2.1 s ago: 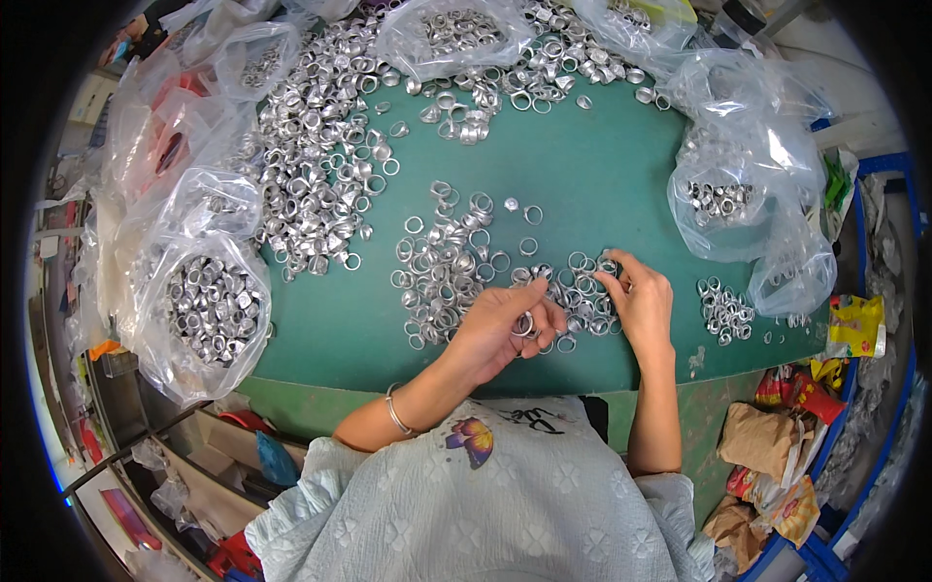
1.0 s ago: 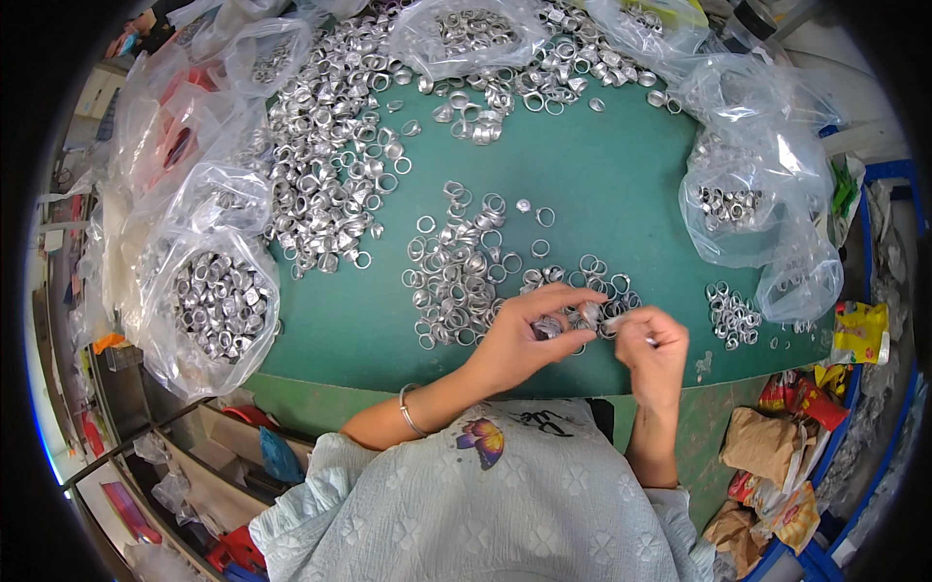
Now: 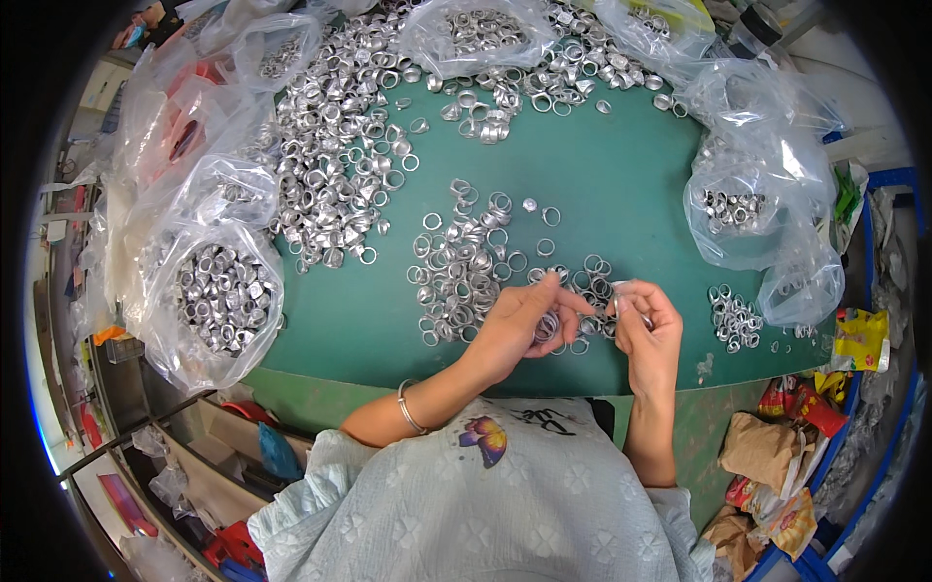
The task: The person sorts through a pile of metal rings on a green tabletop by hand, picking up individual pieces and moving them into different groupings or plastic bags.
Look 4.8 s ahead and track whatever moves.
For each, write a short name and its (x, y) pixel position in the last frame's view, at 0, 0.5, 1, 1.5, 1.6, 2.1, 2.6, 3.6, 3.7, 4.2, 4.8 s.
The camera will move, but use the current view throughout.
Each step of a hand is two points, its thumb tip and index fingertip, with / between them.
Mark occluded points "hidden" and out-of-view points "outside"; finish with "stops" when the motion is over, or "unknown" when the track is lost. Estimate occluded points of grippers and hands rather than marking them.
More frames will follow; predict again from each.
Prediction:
handful of silver rings: (546, 326) (538, 339) (534, 347) (536, 352) (532, 353) (522, 325) (526, 332) (532, 344) (536, 347) (557, 318) (567, 340)
small bunch of silver rings: (647, 322) (636, 333) (629, 343) (629, 349) (624, 349) (622, 340) (637, 339) (658, 336) (658, 343) (676, 355) (694, 367)
silver ring: (613, 306) (606, 314) (592, 326) (588, 336) (584, 335) (570, 323) outside hidden hidden hidden hidden
silver ring: hidden hidden hidden hidden hidden hidden hidden (634, 303) (629, 318) (595, 311) hidden
left hand: (551, 273)/(588, 308) (513, 260)/(585, 286) (502, 314)/(578, 268) (582, 368)/(590, 288) (582, 370)/(597, 307) (569, 337)/(575, 305) outside (560, 345)/(576, 330) (570, 352)/(582, 326) (606, 319)/(610, 299) (633, 231)/(649, 232)
right hand: (619, 301)/(616, 289) (604, 316)/(609, 298) (585, 336)/(603, 313) (580, 347)/(599, 324) (580, 347)/(600, 326) (590, 327)/(599, 307) (610, 288)/(601, 289) (634, 318)/(641, 312) (632, 326)/(634, 323) (642, 340)/(630, 341) (670, 346)/(678, 334)

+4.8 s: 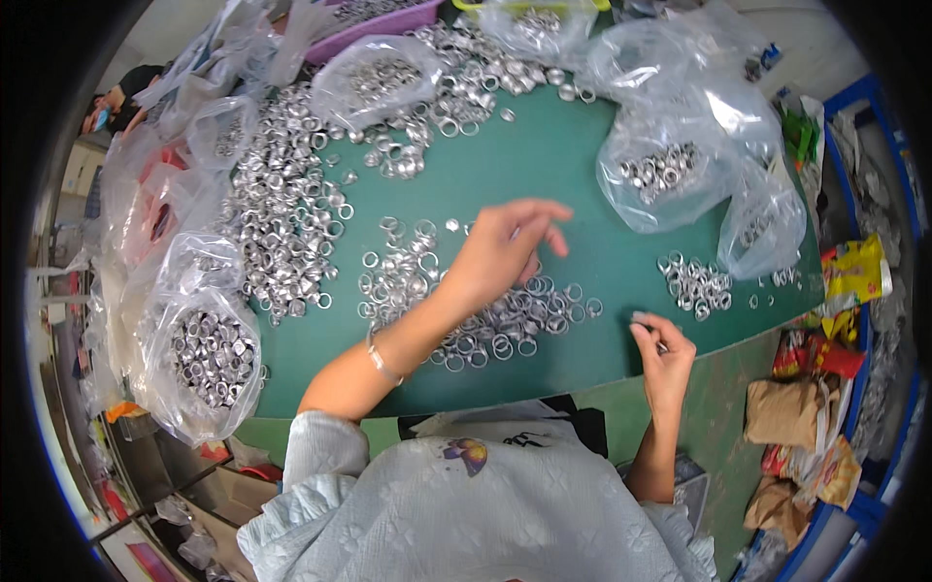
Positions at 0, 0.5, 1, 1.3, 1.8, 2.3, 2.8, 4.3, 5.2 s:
handful of silver rings: (509, 344) (521, 359) (524, 372) (519, 367) (519, 364) (533, 371) (533, 374) hidden hidden
small bunch of silver rings: (661, 346) (608, 361) (612, 364) (614, 365) (599, 365) (592, 367) (589, 381) (578, 379) (589, 344)
silver ring: hidden (576, 347) (569, 358) (561, 351) (553, 350) (577, 356) hidden hidden hidden
left hand: (546, 224)/(566, 221) (560, 366)/(565, 330) (564, 375)/(570, 340) (559, 373)/(566, 338) (554, 368)/(563, 336) (569, 374)/(582, 339) (568, 367)/(581, 337) (551, 379)/(568, 356) (632, 576)/(679, 570)
right hand: (629, 330)/(636, 317) (582, 347)/(578, 350) (596, 348)/(580, 354) (638, 326)/(607, 333) (635, 331)/(598, 332) (627, 333)/(588, 328) (598, 344)/(578, 334) (589, 345)/(573, 345) (564, 329)/(570, 319)

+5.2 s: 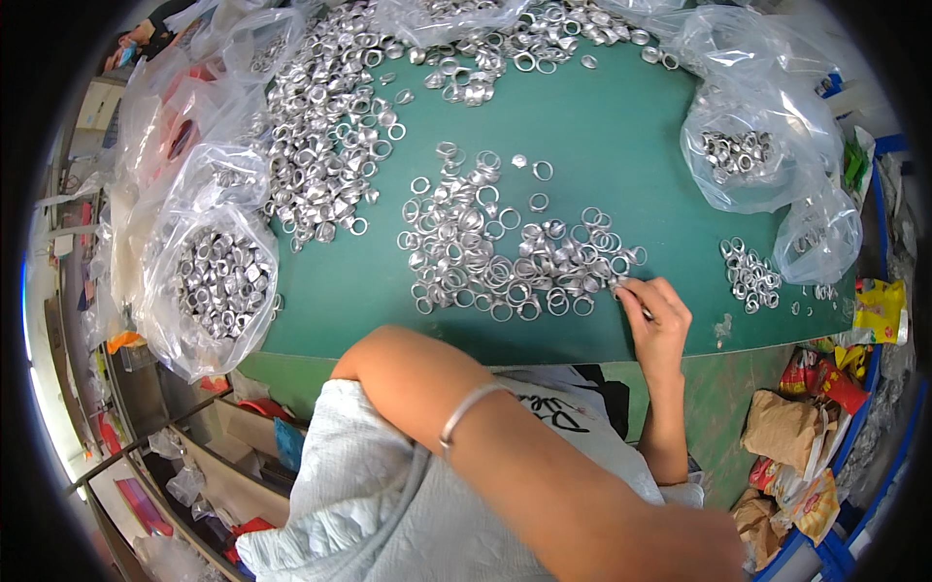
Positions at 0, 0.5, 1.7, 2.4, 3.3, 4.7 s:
handful of silver rings: hidden hidden (580, 293) (569, 302) (566, 315) (546, 302)
small bunch of silver rings: (647, 313) (675, 323) (659, 344) (657, 321) (649, 344) (632, 331)
silver ring: (616, 287) (645, 290) (654, 295) (623, 291) (595, 314) hidden
left hand: (665, 570)/(707, 568) (621, 578)/outside (622, 306)/(637, 269) (606, 316)/(613, 277) (600, 333)/(619, 293) (574, 296)/(592, 297)
right hand: (623, 293)/(631, 283) (643, 305)/(649, 299) (669, 308)/(653, 302) (620, 310)/(624, 303) (614, 327)/(615, 311) (655, 295)/(622, 286)

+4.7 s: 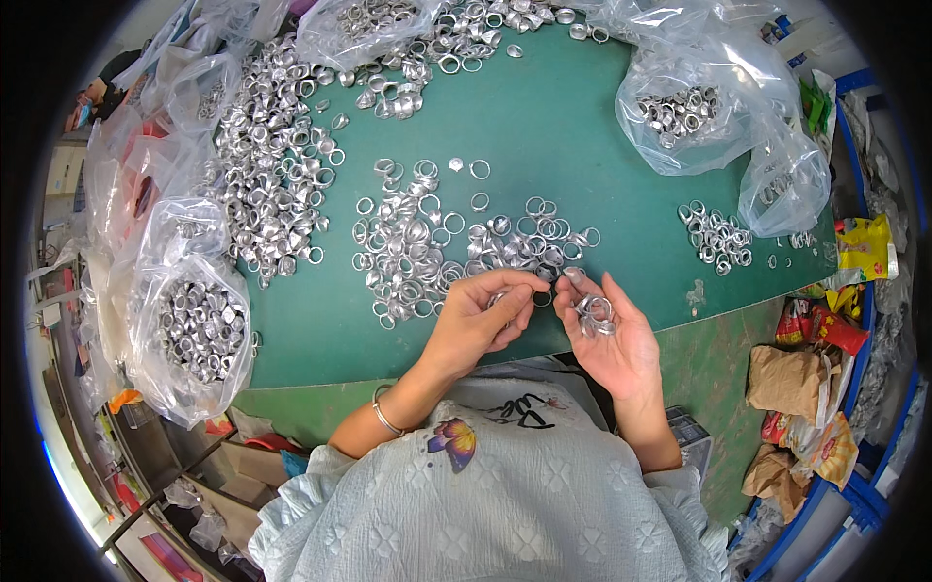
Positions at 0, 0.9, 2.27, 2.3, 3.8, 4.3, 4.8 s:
handful of silver rings: (498, 301) (509, 313) (470, 291) (471, 291) (442, 260) (441, 255) (454, 245)
small bunch of silver rings: (594, 314) (592, 303) (615, 161) (611, 157) (569, 42) (550, 110) (547, 192)
silver ring: hidden hidden hidden hidden hidden (512, 99) (504, 182)
left hand: (524, 290)/(544, 288) (546, 315)/(548, 280) (501, 282)/(510, 264) (502, 281)/(512, 263) (475, 246)/(488, 227) (474, 237)/(481, 211) (495, 231)/(489, 187)
right hand: (612, 274)/(575, 271) (573, 289)/(582, 271) (578, 153)/(570, 150) (573, 146)/(568, 139) (533, 31)/(548, 38) (520, 99)/(514, 83) (518, 173)/(509, 155)

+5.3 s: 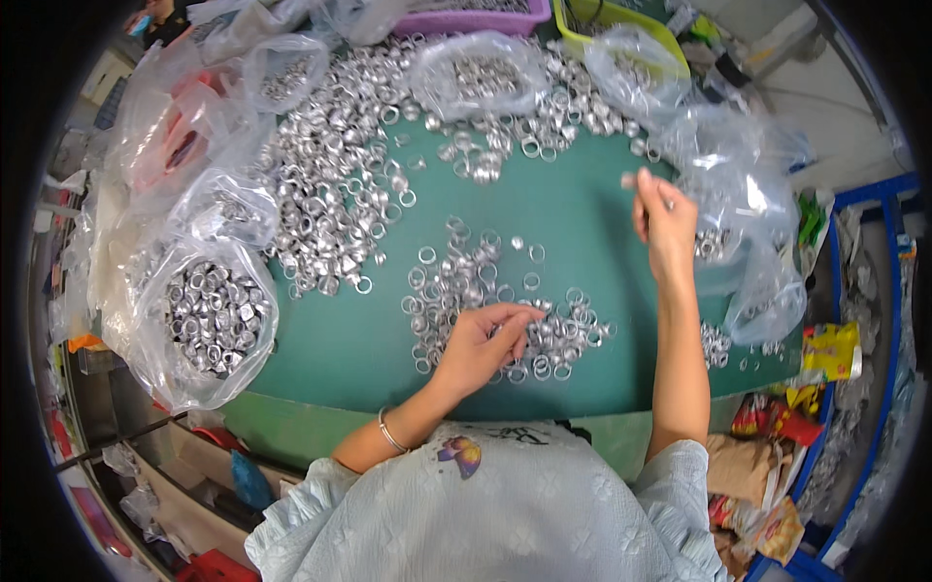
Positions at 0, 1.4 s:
handful of silver rings: (497, 330) (537, 371)
left hand: (527, 322)/(543, 313) (549, 336)/(573, 351)
right hand: (642, 176)/(630, 183) (625, 349)/(633, 333)

